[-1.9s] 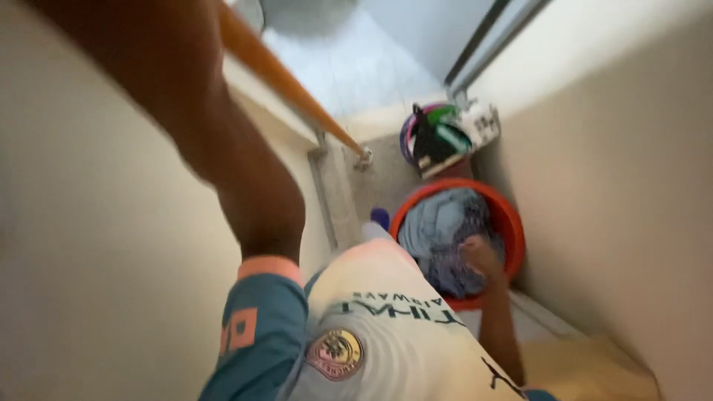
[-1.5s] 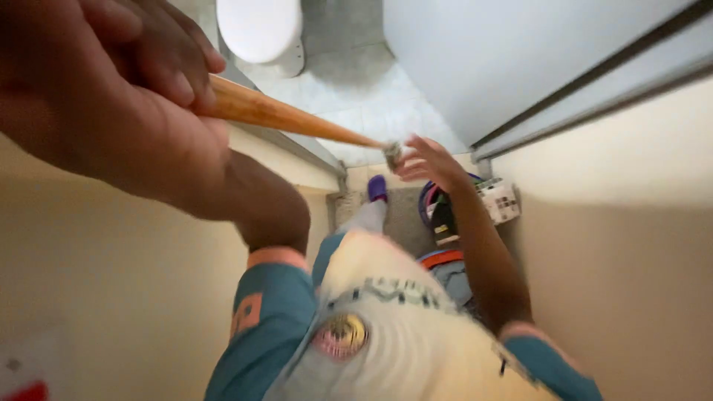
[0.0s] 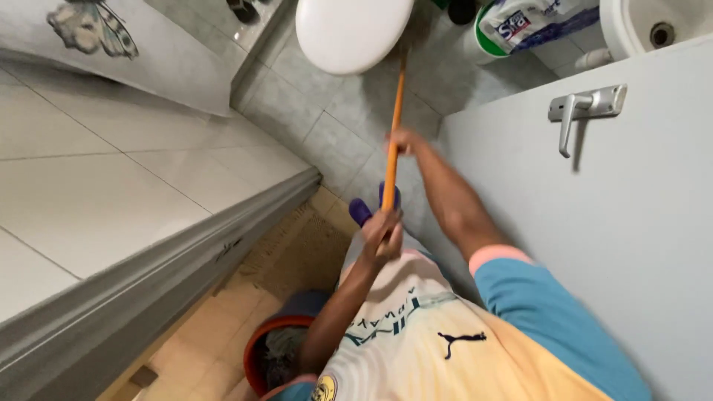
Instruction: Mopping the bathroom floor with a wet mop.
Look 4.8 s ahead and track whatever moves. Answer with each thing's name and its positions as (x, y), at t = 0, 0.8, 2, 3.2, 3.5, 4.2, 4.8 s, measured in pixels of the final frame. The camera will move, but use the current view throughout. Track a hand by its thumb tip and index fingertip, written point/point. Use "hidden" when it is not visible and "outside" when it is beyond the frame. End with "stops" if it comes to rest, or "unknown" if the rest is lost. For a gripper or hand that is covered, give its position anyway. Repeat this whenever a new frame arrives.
string mop with wooden handle: (396, 120) (343, 206) (384, 125) (376, 224) (351, 284) (355, 286) (342, 259)
left hand: (396, 221)/(396, 221) (368, 323)/(365, 322) (421, 221)/(422, 223) (404, 352)/(410, 356) (406, 393)/(410, 399) (406, 389)/(411, 395) (443, 304)/(444, 305)
right hand: (402, 154)/(401, 155) (341, 215)/(339, 226) (375, 164)/(378, 164) (385, 236)/(389, 236) (370, 286)/(370, 284) (374, 285)/(379, 284) (370, 256)/(376, 255)

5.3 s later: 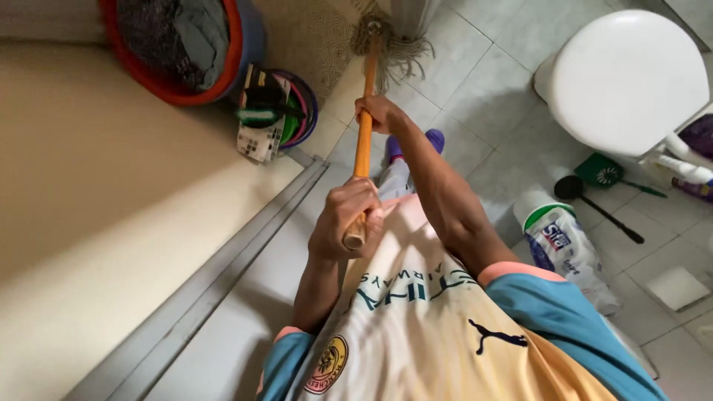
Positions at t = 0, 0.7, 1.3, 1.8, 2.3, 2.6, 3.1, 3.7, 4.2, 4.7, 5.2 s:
string mop with wooden handle: (369, 87) (347, 157) (404, 160) (434, 114) (465, 46) (483, 16) (521, 57) (461, 114) (460, 136) (486, 138) (482, 164)
left hand: (381, 217)/(371, 222) (423, 255)/(411, 256) (459, 298)/(445, 294) (441, 253)/(433, 253) (433, 171)/(426, 171) (459, 119)/(449, 116) (458, 153)/(447, 149) (409, 245)/(397, 238) (427, 257)/(422, 252) (432, 241)/(429, 236) (426, 254)/(422, 248)
right hand: (353, 109)/(357, 112) (352, 173)/(353, 177) (399, 174)/(400, 179) (413, 136)/(415, 143) (433, 63)/(434, 71) (448, 27)/(448, 34) (479, 64)/(479, 73) (423, 110)/(430, 113) (420, 135)/(418, 139) (445, 133)/(440, 138) (432, 154)/(430, 158)

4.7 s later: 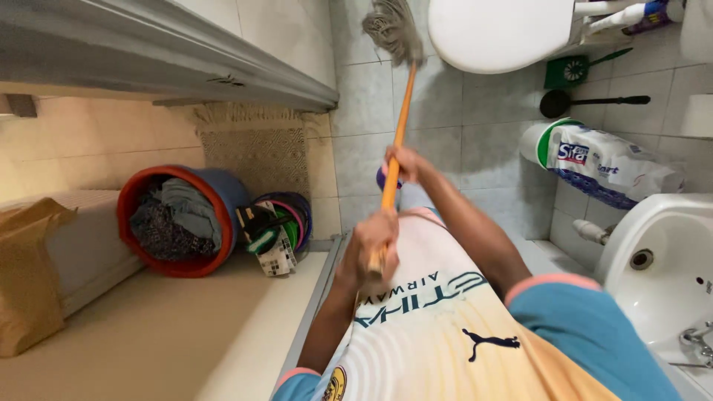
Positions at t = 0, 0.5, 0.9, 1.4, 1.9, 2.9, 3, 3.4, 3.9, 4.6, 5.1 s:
string mop with wooden handle: (400, 134) (412, 153) (400, 107) (458, 128) (446, 151) (359, 143) (362, 108) outside outside outside outside
left hand: (390, 242)/(385, 240) (382, 257)/(376, 255) (384, 209)/(377, 212) (417, 199)/(410, 203) (391, 227)/(389, 227) (384, 231)/(374, 233) (386, 195)/(377, 202) (399, 2)/(390, 37) outside outside outside
right hand: (388, 148)/(387, 154) (392, 169)/(392, 174) (381, 130)/(382, 134) (442, 134)/(438, 140) (421, 159)/(418, 164) (342, 173)/(345, 176) (342, 148)/(345, 152) (337, 38)/(341, 44) outside/(367, 2) outside outside

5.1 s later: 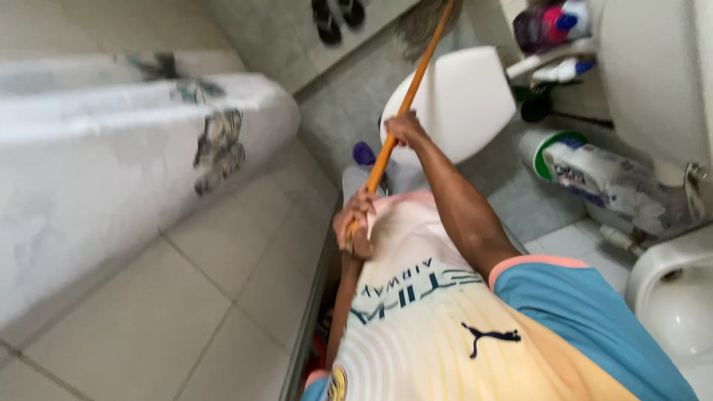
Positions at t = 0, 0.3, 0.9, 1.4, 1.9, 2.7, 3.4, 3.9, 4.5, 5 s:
string mop with wooden handle: (405, 105) (399, 109) (339, 148) (369, 151) (390, 122) (353, 142) (362, 144) (399, 94) (299, 176) (306, 179)
left hand: (353, 225)/(359, 225) (348, 223)/(354, 230) (316, 290)/(320, 294) (269, 381)/(267, 384) (305, 311)/(308, 295) (354, 279)/(343, 276) (373, 280)/(358, 278) (377, 213)/(371, 215) (307, 299)/(313, 302) (335, 290)/(336, 296)
right hand: (385, 122)/(403, 119) (377, 135)/(383, 140) (327, 178)/(336, 182) (333, 195)/(340, 196) (367, 150)/(370, 150) (348, 167)/(351, 169) (358, 169)/(362, 169) (391, 119)/(392, 123) (306, 203)/(312, 206) (316, 204)/(321, 207)

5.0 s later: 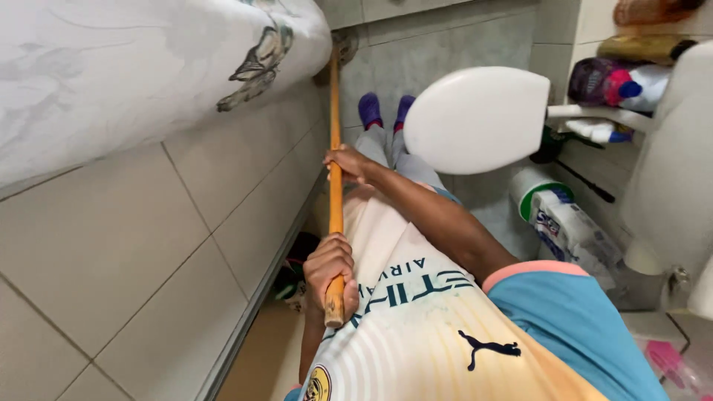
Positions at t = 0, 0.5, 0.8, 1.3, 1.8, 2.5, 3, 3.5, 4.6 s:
string mop with wooden handle: (335, 134) (440, 120) (440, 150) (456, 107) (343, 142) (388, 136) (406, 116) (325, 163) (354, 128)
left hand: (348, 274)/(340, 277) (368, 272)/(361, 267) (309, 353)/(313, 336) (395, 221)/(386, 217) (318, 293)/(312, 292) (365, 266)/(355, 267) (344, 239)/(346, 227) (272, 295)/(287, 294) (281, 249)/(290, 253)
right hand: (324, 158)/(328, 163) (405, 137)/(406, 143) (408, 164)/(409, 161) (433, 114)/(434, 119) (333, 157)/(334, 160) (373, 155)/(374, 158) (391, 132)/(392, 137) (316, 188)/(317, 194) (342, 149)/(347, 153)

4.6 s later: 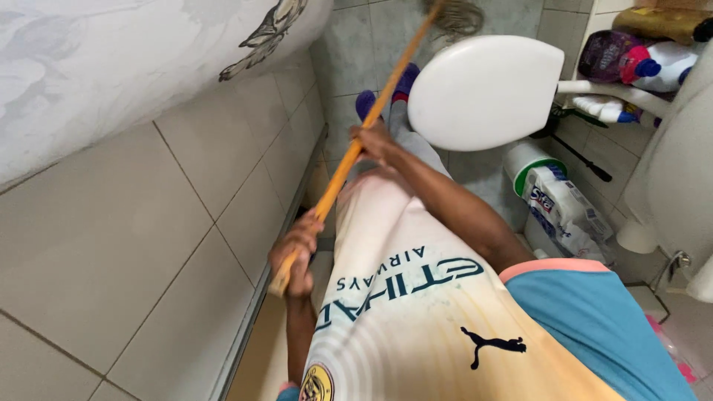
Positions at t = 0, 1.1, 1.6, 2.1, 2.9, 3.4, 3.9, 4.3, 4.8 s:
string mop with wooden handle: (374, 113) (395, 131) (480, 33) (424, 11) (512, 11) outside (487, 21) (447, 89) (441, 55)
left hand: (307, 253)/(313, 254) (342, 280)/(343, 280) (422, 122)/(394, 139) outside outside outside outside (464, 37)/(460, 20) outside
right hand: (353, 132)/(356, 136) (362, 151)/(363, 157) (415, 62)/(412, 66) (366, 47)/(362, 51) (432, 36)/(429, 40) (429, 22)/(429, 28) (399, 53)/(399, 67) (384, 106)/(383, 112) (361, 73)/(359, 81)

